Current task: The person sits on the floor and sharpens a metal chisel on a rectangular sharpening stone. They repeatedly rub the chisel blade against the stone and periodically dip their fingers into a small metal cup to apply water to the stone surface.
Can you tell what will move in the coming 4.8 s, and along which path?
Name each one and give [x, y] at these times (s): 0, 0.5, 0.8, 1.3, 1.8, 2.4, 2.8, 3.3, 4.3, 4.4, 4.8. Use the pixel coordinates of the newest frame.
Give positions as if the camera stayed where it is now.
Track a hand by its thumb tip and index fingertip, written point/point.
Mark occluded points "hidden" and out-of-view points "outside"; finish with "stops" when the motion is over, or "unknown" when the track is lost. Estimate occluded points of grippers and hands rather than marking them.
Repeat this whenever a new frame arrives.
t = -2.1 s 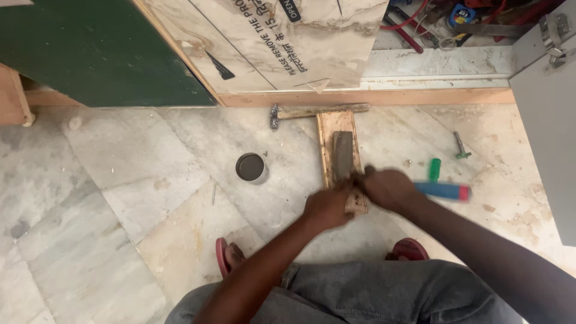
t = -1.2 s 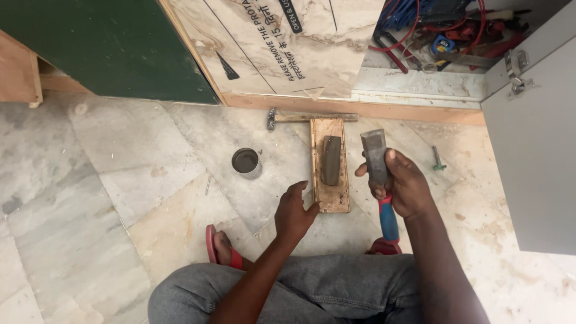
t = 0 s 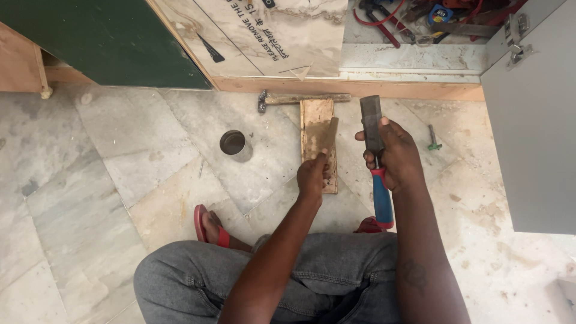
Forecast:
chisel with blue and red handle: [378, 164] [379, 164] [377, 165] [357, 173] [292, 161] [268, 137] [281, 158] [372, 164] [372, 172] [357, 167] [280, 154]
rectangular sharpening stone: [328, 143] [320, 149] [320, 149] [318, 144] stops
left hand: [326, 151]/[326, 162] [318, 170]/[330, 180] [318, 180]/[306, 167] [312, 168]/[300, 158] [295, 209]/[289, 193] [301, 210]/[300, 191] [301, 211]/[296, 195] [299, 204]/[294, 189] [299, 199]/[294, 190] [300, 200]/[295, 191] [303, 204]/[296, 192]
right hand: [383, 119]/[369, 124] [385, 120]/[371, 125] [380, 122]/[368, 128] [343, 142]/[343, 139] [264, 159]/[264, 142] [240, 149]/[244, 140] [258, 157]/[260, 141] [340, 158]/[337, 140] [343, 159]/[346, 143] [337, 159]/[345, 143] [250, 157]/[250, 143]

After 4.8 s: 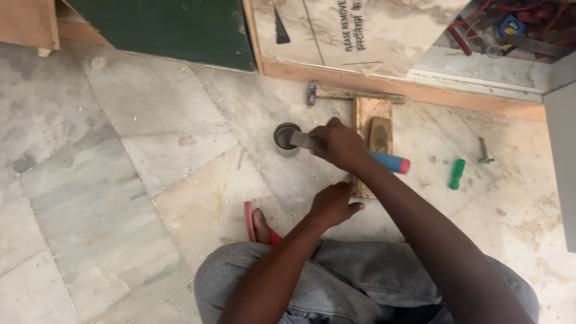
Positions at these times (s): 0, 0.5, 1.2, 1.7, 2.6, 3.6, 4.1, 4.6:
chisel with blue and red handle: [350, 152] [333, 147] [327, 140] [408, 161] [443, 178] [437, 180] [409, 180] [399, 193]
left hand: [362, 207]/[350, 193] [367, 204]/[359, 192] [358, 191]/[346, 186] [352, 185]/[345, 171] [378, 196]/[383, 161] [376, 193]/[386, 159] [363, 169]/[352, 133] [373, 195]/[348, 154]
right hand: [313, 153]/[312, 137] [297, 148]/[298, 135] [295, 141]/[296, 136] [373, 154]/[375, 135] [403, 167]/[407, 150] [391, 166]/[387, 155] [392, 166]/[402, 156] [378, 165]/[384, 166]

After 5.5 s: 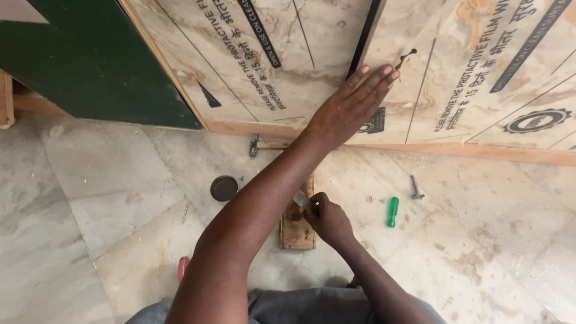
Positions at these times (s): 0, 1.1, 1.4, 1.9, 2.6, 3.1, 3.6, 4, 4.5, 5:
chisel with blue and red handle: [327, 221] [344, 208] [343, 198] [343, 188] [347, 230] [347, 223] [346, 208] [345, 223] [348, 226] [350, 230]
marble-patterned cabinet door with grey inner side: [450, 72] [396, 94] stops
left hand: [364, 101]/[391, 77] [294, 229]/[293, 197] [297, 223]/[298, 191] [295, 206]/[299, 178] [291, 252]/[297, 214] [294, 245]/[302, 209] [292, 233]/[302, 201] [293, 241]/[303, 209] [293, 250]/[297, 212] [294, 245]/[305, 215]
right hand: [303, 210]/[314, 202] [302, 200]/[307, 193] [300, 194]/[303, 188] [301, 180]/[304, 175] [300, 217]/[301, 212] [303, 212]/[300, 206] [305, 198]/[302, 192] [303, 214]/[299, 202] [309, 216]/[302, 202] [314, 214]/[305, 200]

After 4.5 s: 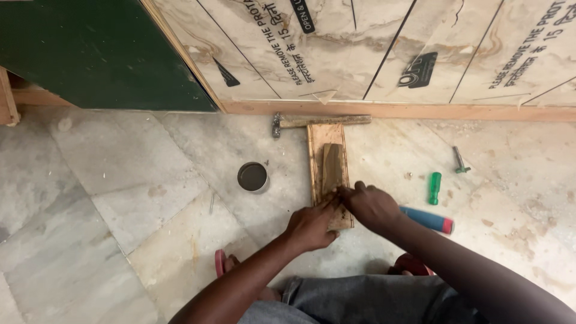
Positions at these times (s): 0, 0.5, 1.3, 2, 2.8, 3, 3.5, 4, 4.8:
chisel with blue and red handle: [394, 211] [397, 214] [392, 191] [392, 204] [392, 195] [393, 199] [388, 191] [390, 191] [393, 214]
left hand: [333, 237]/[335, 197] [334, 232]/[345, 200] [339, 210]/[337, 180] [329, 224]/[334, 182] [331, 211]/[335, 173] [333, 224]/[339, 182] [330, 213]/[333, 178] [335, 211]/[338, 176] [334, 229]/[337, 189]
right hand: [349, 201]/[339, 186] [354, 199]/[343, 184] [346, 179]/[342, 169] [346, 194]/[340, 177] [347, 185]/[340, 170] [347, 190]/[340, 175] [342, 182]/[339, 168] [343, 180]/[344, 171] [349, 197]/[340, 183]

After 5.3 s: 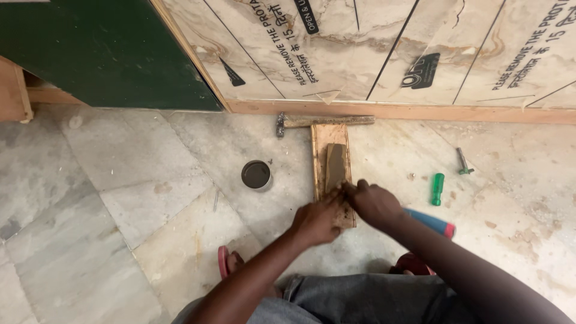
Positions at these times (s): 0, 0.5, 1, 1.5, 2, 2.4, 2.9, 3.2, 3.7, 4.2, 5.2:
chisel with blue and red handle: [398, 211] [395, 213] [395, 211] [394, 205] [393, 206] [393, 188] [393, 193] [388, 175] [389, 176] [392, 174] [321, 175]
left hand: [339, 223]/[348, 186] [338, 230]/[340, 189] [337, 228]/[340, 189] [331, 224]/[338, 185] [330, 223]/[336, 187] [338, 205]/[339, 172] [337, 206]/[340, 173] [338, 187]/[339, 154] [341, 197]/[339, 163] [341, 190]/[341, 157] [231, 166]/[218, 152]
right hand: [354, 196]/[345, 183] [352, 195]/[345, 182] [349, 197]/[342, 184] [349, 195]/[340, 178] [348, 193]/[341, 178] [351, 176]/[344, 164] [351, 181]/[343, 169] [350, 163]/[346, 151] [350, 164]/[345, 154] [352, 162]/[349, 154] [292, 173]/[300, 160]

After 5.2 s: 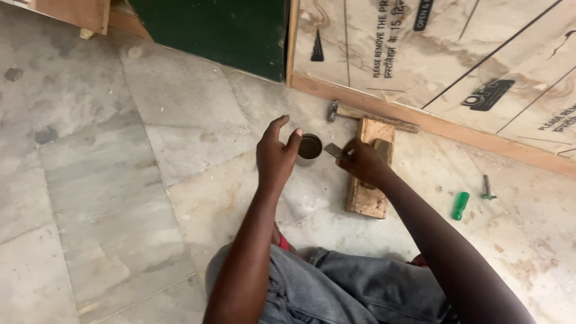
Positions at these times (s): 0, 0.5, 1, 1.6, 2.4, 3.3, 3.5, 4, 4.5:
chisel with blue and red handle: [364, 168] [353, 157] [362, 173] [447, 202] [448, 193] [431, 206] [432, 202] [431, 186] [435, 187]
left hand: [300, 133]/[286, 118] [294, 128]/[285, 113] [308, 132]/[299, 119] [350, 173]/[342, 160] [347, 176]/[340, 165] [378, 207]/[386, 175] [378, 205]/[385, 172] [379, 189]/[388, 163] [378, 190]/[385, 159]
right hand: [337, 160]/[346, 150] [314, 153]/[313, 151] [340, 163]/[341, 153] [413, 182]/[417, 161] [424, 171]/[426, 161] [393, 182]/[391, 173] [393, 180]/[391, 171] [394, 164]/[394, 159] [397, 168]/[397, 158]

